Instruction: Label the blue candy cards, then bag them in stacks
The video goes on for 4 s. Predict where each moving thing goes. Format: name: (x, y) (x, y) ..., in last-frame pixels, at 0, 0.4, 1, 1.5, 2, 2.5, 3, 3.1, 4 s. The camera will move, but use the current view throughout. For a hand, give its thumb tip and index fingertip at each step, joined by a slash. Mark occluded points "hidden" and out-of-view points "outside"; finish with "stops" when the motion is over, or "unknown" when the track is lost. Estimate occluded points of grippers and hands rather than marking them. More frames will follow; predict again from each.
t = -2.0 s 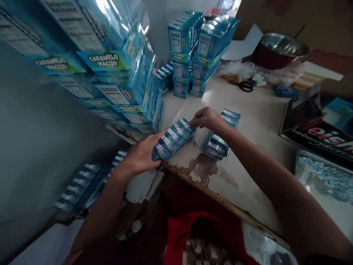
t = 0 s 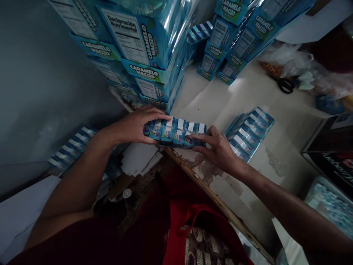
bagged blue candy tray: (175, 132) (177, 135) (170, 136) (169, 144) (169, 145) (172, 150) (173, 153) (172, 155) (186, 147)
left hand: (161, 140)/(172, 119) (162, 140)/(172, 119) (160, 141)/(172, 115) (153, 167)/(167, 169) (149, 163)/(163, 166) (154, 155)/(164, 149) (156, 152)/(166, 143) (156, 152)/(166, 141) (164, 139)/(172, 117)
right hand: (193, 146)/(187, 135) (192, 149)/(186, 132) (195, 147)/(193, 124) (199, 172)/(205, 148) (191, 175)/(193, 153) (187, 173)/(190, 150) (190, 166)/(191, 141) (194, 166)/(193, 140) (206, 168)/(214, 145)

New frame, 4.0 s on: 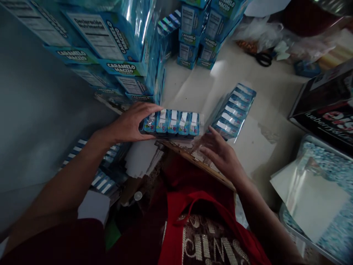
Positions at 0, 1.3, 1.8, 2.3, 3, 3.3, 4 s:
bagged blue candy tray: (172, 123) (224, 86) stops
bagged blue candy tray: (234, 113) (234, 113) (241, 110) (205, 55) (250, 64) stops
blue candy card tray: (232, 6) (232, 6) (232, 6) (232, 6) (232, 6) (232, 6) outside
left hand: (157, 129)/(161, 108) (199, 98)/(191, 77) (240, 119)/(236, 98) (188, 42)/(185, 44) (221, 103)/(229, 95) (219, 89)/(219, 87) (215, 70)/(202, 60)
right hand: (201, 147)/(205, 126) (259, 104)/(261, 98) (251, 115)/(260, 99) (200, 58)/(214, 41) (236, 121)/(235, 116) (228, 102)/(224, 101) (226, 99)/(221, 100)

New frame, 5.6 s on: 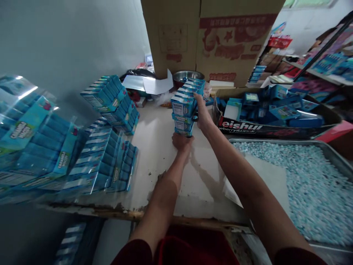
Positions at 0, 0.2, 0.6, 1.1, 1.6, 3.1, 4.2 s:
blue candy card tray: (188, 99) (188, 95) (183, 95) (157, 253) (161, 253) (176, 231) (176, 231)
clear plastic bag: hidden hidden hidden (203, 190) (197, 179) (189, 171) (168, 178)
left hand: (193, 136)/(181, 133) (192, 137)/(181, 132) (174, 96)/(181, 89) (148, 261)/(141, 221) outside/(162, 229) (172, 186)/(175, 184) (158, 214)/(159, 215)

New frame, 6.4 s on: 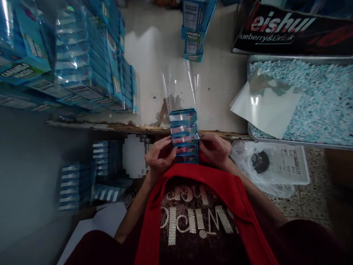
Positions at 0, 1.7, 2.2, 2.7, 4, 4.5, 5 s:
blue candy card tray: (184, 137) (185, 113) (184, 113) (185, 108) (187, 104) (180, 99) outside
clear plastic bag: (181, 103) (185, 98) (184, 101) (184, 103) (186, 107) (180, 101) outside
left hand: (175, 148)/(172, 141) (169, 125)/(172, 114) (183, 141)/(171, 107) (184, 137)/(164, 119) (158, 138)/(156, 124) (183, 107)/(170, 89) outside
right hand: (200, 140)/(199, 141) (192, 156)/(194, 112) (185, 143)/(194, 111) (193, 136)/(199, 119) (220, 130)/(220, 114) (189, 109)/(191, 88) outside

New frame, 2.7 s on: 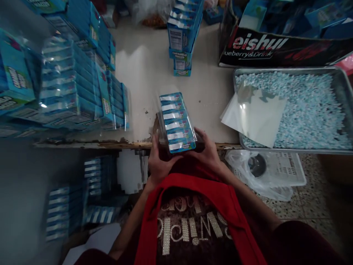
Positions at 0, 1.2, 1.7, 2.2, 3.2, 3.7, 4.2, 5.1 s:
blue candy card tray: (177, 122) (177, 122) (171, 117) outside (35, 60) stops
blue candy card tray: (185, 26) (185, 26) (185, 26) (185, 26) (164, 42) (169, 101) (174, 148) (174, 148)
clear plastic bag: (176, 118) (177, 125) (171, 118) outside (34, 59) stops
clear plastic bag: hidden hidden hidden hidden (240, 112) (243, 119) (171, 114) (168, 110)
left hand: (178, 151)/(157, 134) (150, 158)/(147, 144) (173, 127)/(160, 107) outside (164, 68)/(143, 40) unknown
right hand: (186, 149)/(192, 132) (212, 144)/(211, 128) (180, 126)/(181, 105) outside (240, 133)/(235, 128) (250, 122)/(248, 123) (177, 108)/(176, 111) (178, 119)/(176, 121)

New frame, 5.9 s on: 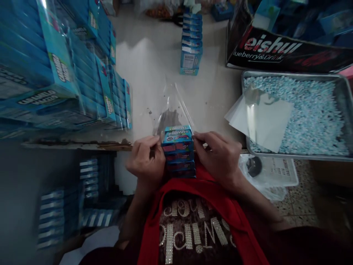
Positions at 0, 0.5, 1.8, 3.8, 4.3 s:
blue candy card tray: (179, 151) (179, 151) (183, 159) (179, 127) (177, 123)
clear plastic bag: (174, 109) (175, 110) (191, 134) (184, 113) (183, 114)
left hand: (158, 137)/(160, 138) (161, 147)/(164, 142) (185, 172)/(183, 164) (178, 163)/(160, 140) (186, 159)/(172, 135)
right hand: (196, 135)/(192, 138) (198, 147)/(194, 147) (196, 188)/(198, 146) (192, 163)/(201, 132) (187, 159)/(191, 132)

